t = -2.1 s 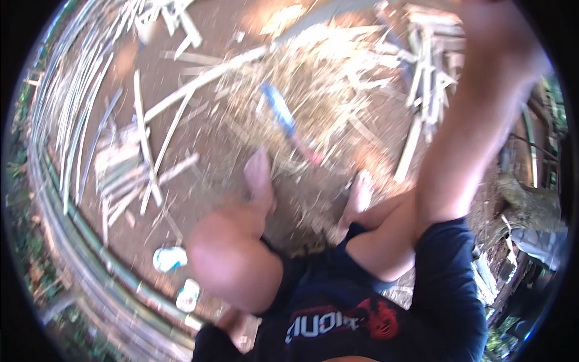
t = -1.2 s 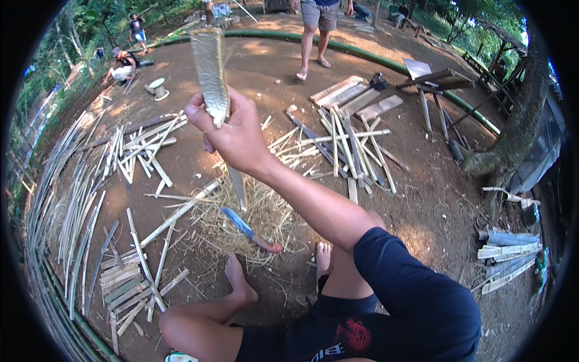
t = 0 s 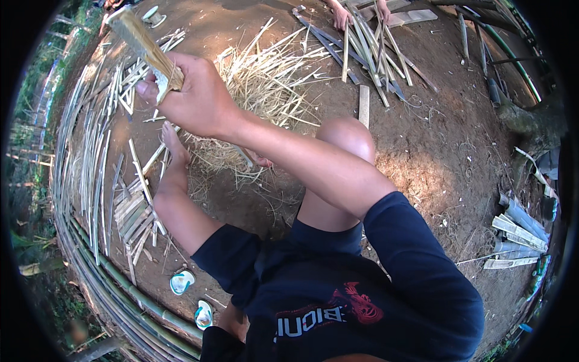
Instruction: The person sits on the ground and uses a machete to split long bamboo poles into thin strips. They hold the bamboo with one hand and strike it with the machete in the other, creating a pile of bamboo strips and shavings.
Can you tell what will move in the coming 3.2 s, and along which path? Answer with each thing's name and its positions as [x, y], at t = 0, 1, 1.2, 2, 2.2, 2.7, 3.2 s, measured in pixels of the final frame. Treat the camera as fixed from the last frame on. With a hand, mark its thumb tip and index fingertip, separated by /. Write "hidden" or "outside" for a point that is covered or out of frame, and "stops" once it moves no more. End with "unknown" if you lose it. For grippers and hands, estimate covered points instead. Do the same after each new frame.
wide split bamboo slat: [172, 86] [220, 51] [222, 58] [171, 148] [154, 129] [214, 84] [221, 89]
left hand: [181, 141]/[155, 135] [193, 139]/[178, 130] [170, 117]/[164, 123] [128, 147]/[149, 150] [119, 157]/[143, 159] [117, 169]/[137, 171] [148, 227]/[160, 213]
right hand: [143, 92]/[151, 79] [186, 48]/[195, 45] [184, 55]/[195, 50] [141, 130]/[150, 116] [130, 139]/[138, 131] [190, 53]/[194, 53] [203, 19]/[209, 23]

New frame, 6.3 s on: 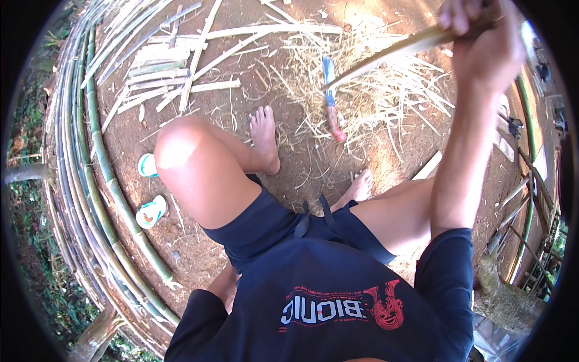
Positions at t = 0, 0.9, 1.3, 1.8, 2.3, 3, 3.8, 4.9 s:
wide split bamboo slat: [412, 45] [280, 34] [297, 17] [294, 15] outside [309, 6] outside outside
machete with reddish wooden handle: [331, 100] [331, 100] [331, 100] [325, 100] [325, 99] [327, 98] [428, 14] [426, 52]
left hand: [256, 167]/[247, 161] [248, 21]/outside outside outside outside outside outside outside

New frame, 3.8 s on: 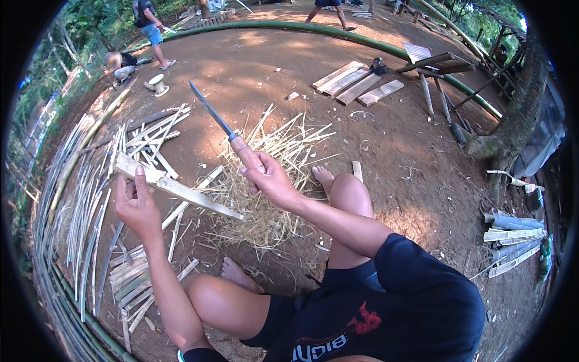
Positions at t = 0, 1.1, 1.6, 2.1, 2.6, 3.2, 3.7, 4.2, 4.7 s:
wide split bamboo slat: [175, 189] [184, 172] [180, 174] [182, 175] [190, 171] [204, 170] [210, 171] [210, 171] [211, 182]
machete with reddish wooden handle: [230, 134] [268, 129] [247, 142] [232, 159] [222, 164] [192, 153] [202, 157] [203, 186] [236, 187]
left hand: [137, 169]/[135, 164] [140, 149]/[134, 133] [142, 149]/[131, 141] [148, 150]/[142, 140] [164, 150]/[160, 152] [187, 151]/[182, 154] [155, 77]/[138, 65] [204, 51]/[191, 3] [192, 91]/[184, 68]
right hand: [242, 169]/[246, 163] [254, 174]/[256, 173] [251, 180]/[253, 178] [250, 187]/[250, 182] [243, 196]/[242, 184] [229, 184]/[235, 178] [243, 183]/[249, 179] [246, 207]/[254, 200] [256, 213]/[265, 207]

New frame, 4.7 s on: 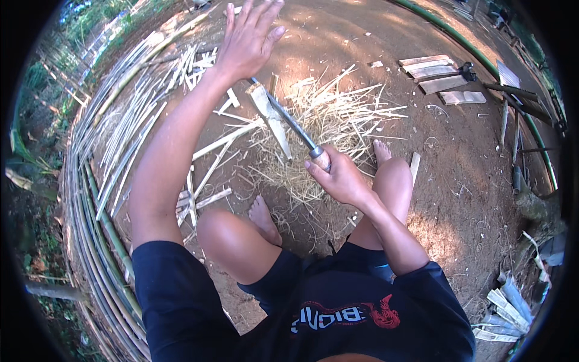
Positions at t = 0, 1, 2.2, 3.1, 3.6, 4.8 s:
wide split bamboo slat: [272, 118] [272, 146] [256, 164] [225, 128] [224, 118] [250, 119]
machete with reddish wooden handle: [301, 134] [282, 165] [267, 173] [297, 172] [309, 176] [299, 125]
left hand: [278, 23]/outside [246, 145]/[245, 140] [223, 178]/[219, 175] [173, 117]/[167, 118] [175, 95]/[182, 86] [230, 86]/[224, 75]
right hand: [308, 164]/[318, 161] [295, 201]/[306, 191] [287, 200]/[293, 195] [305, 188]/[304, 186] [309, 194]/[313, 194] [296, 146]/[299, 146]

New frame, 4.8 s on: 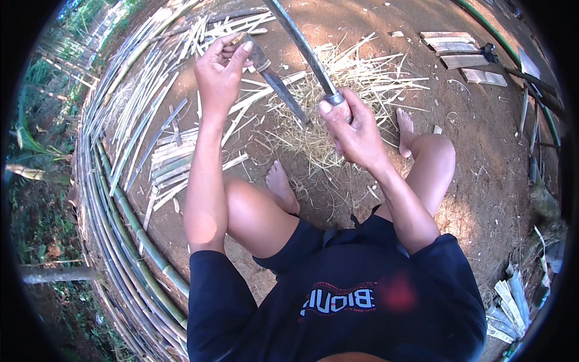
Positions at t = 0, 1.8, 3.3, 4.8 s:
wide split bamboo slat: [271, 78] [287, 87] [248, 78] [257, 67]
machete with reddish wooden handle: [326, 83] [330, 90] [289, 108] [333, 134]
left hand: [249, 44]/[242, 34] outside [209, 69]/[205, 67] [211, 30]/[209, 23]
right hand: [323, 105]/[325, 106] [346, 111]/[345, 124] [295, 120]/[304, 131] [337, 137]/[341, 153]

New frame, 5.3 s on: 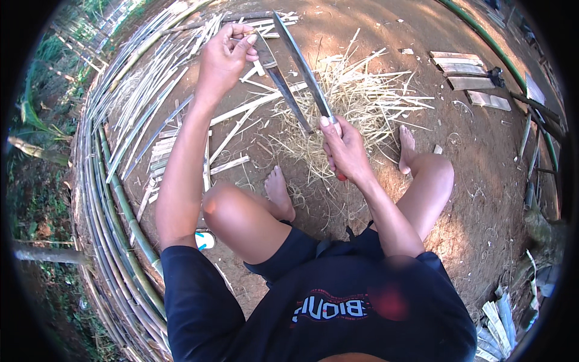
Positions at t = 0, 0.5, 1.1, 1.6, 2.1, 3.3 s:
wide split bamboo slat: [277, 77] [270, 95] [255, 94] [249, 96] [262, 95] [244, 100]
machete with reddish wooden handle: [319, 100] [290, 130] [300, 138] [317, 147] [328, 150] [295, 123]
left hand: [252, 37]/[252, 31] [228, 73]/[227, 65] [190, 78]/[188, 76] [185, 78]/[186, 77] [202, 78]/[196, 75] [199, 92]/[191, 75]
right hand: [321, 122]/[322, 137] [295, 149]/[303, 161] [303, 153]/[310, 161] [321, 158]/[324, 162] [323, 156]/[327, 169] [293, 144]/[300, 152]

